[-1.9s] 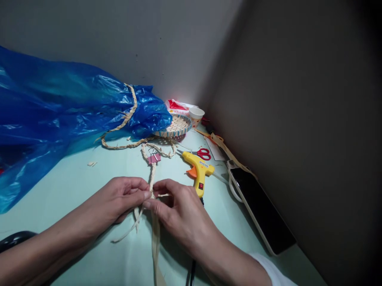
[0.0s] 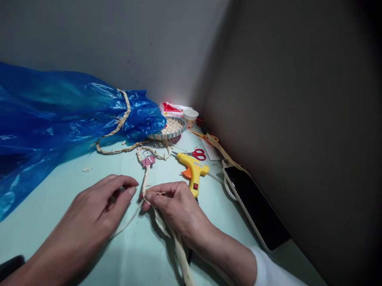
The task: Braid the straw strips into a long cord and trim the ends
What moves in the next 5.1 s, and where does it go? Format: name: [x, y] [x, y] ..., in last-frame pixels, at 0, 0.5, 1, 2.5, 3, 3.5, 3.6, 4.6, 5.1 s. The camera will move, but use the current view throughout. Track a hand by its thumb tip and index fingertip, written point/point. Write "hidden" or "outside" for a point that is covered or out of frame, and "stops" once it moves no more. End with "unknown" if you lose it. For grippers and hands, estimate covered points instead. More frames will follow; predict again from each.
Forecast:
left hand: [143, 195]/[141, 204] [151, 197]/[144, 210] [148, 199]/[139, 216] [148, 199]/[138, 211] [151, 200]/[141, 209] [142, 208]/[139, 217] [139, 207]/[137, 216] unknown
right hand: [144, 196]/[140, 212] [152, 196]/[140, 211] [158, 214]/[154, 212] [146, 221]/[141, 225] [150, 197]/[148, 191] [147, 201]/[143, 216] [148, 201]/[143, 215] [144, 203]/[138, 217] [142, 201]/[134, 217]

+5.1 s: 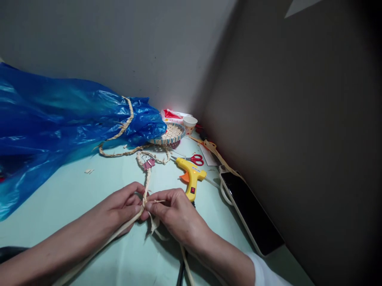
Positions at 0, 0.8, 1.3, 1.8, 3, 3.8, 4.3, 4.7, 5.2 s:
braided straw cord: [147, 181] [148, 183] [145, 183] [143, 181] [144, 181] [144, 180] [142, 181] [139, 183] [140, 183]
right hand: [142, 202]/[133, 217] [153, 206]/[147, 223] [148, 203]/[152, 201] [148, 203]/[145, 196] [150, 208]/[152, 214] [145, 208]/[148, 214] [145, 202]/[145, 212] [141, 213]/[143, 222] [122, 235]/[125, 235]

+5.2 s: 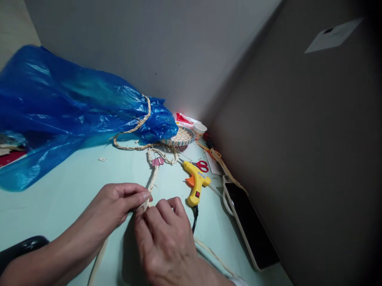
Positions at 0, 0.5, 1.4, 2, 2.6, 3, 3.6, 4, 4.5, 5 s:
left hand: [154, 197]/[151, 201] [154, 195]/[150, 204] [145, 200]/[136, 206] [141, 211]/[138, 218] [139, 233]/[148, 231] [164, 212]/[152, 214] [161, 201]/[146, 206] [154, 201]/[142, 211] [154, 204]/[138, 215] [156, 205]/[142, 213]
right hand: [137, 223]/[135, 224] [150, 201]/[145, 203] [146, 200]/[137, 212] [149, 203]/[141, 210] [150, 198]/[145, 213] [153, 196]/[146, 210] [158, 200]/[154, 187] [157, 203]/[155, 204] [144, 230]/[138, 226] [138, 229]/[136, 227]

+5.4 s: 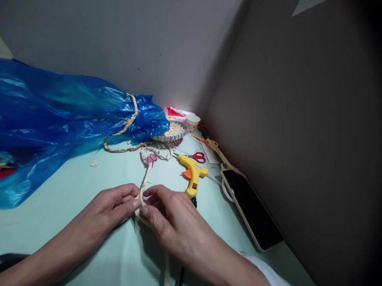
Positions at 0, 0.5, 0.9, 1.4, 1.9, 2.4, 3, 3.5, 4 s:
left hand: [147, 202]/[139, 211] [144, 204]/[137, 214] [137, 203]/[127, 226] [136, 231]/[139, 244] [141, 206]/[134, 213] [145, 207]/[145, 203] [154, 203]/[143, 215] [153, 205]/[136, 219] [150, 207]/[138, 220]
right hand: [145, 205]/[141, 199] [144, 204]/[136, 219] [145, 202]/[142, 218] [143, 204]/[147, 225] [139, 203]/[137, 215] [146, 204]/[136, 213] [156, 213]/[152, 217] [144, 229]/[136, 237] [131, 232]/[136, 235]

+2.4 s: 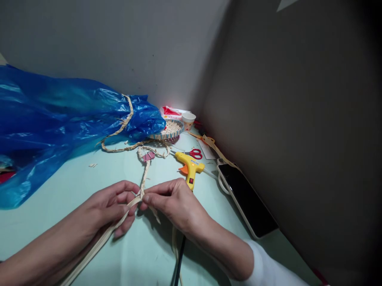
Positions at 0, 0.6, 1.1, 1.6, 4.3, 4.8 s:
loose straw strip: [220, 153] [220, 153] [220, 153] [220, 153] [217, 139] [159, 171]
left hand: [142, 200]/[143, 198] [151, 197]/[141, 209] [150, 199]/[134, 213] [148, 201]/[137, 214] unknown
right hand: [144, 198]/[134, 207] [154, 207]/[150, 211] [142, 220]/[134, 229] [129, 224]/[135, 227] [213, 146]/[216, 145] [174, 180]/[175, 178]

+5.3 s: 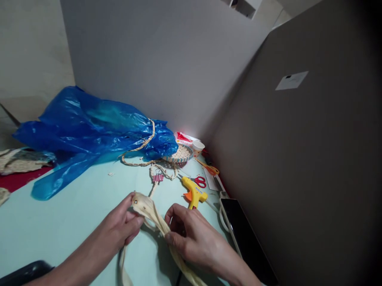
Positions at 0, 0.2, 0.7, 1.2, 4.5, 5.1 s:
loose straw strip: [164, 229] [165, 231] [160, 242] [150, 250] [186, 207] [233, 164]
left hand: [149, 213]/[149, 202] [153, 215]/[154, 208] [152, 213]/[149, 219] [157, 220]/[152, 229] [155, 225]/[143, 237] [149, 214]/[153, 209]
right hand: [171, 238]/[167, 231] [171, 238]/[170, 238] [168, 255]/[174, 257] [151, 222]/[154, 229] [188, 230]/[192, 229] [230, 169]/[233, 170]

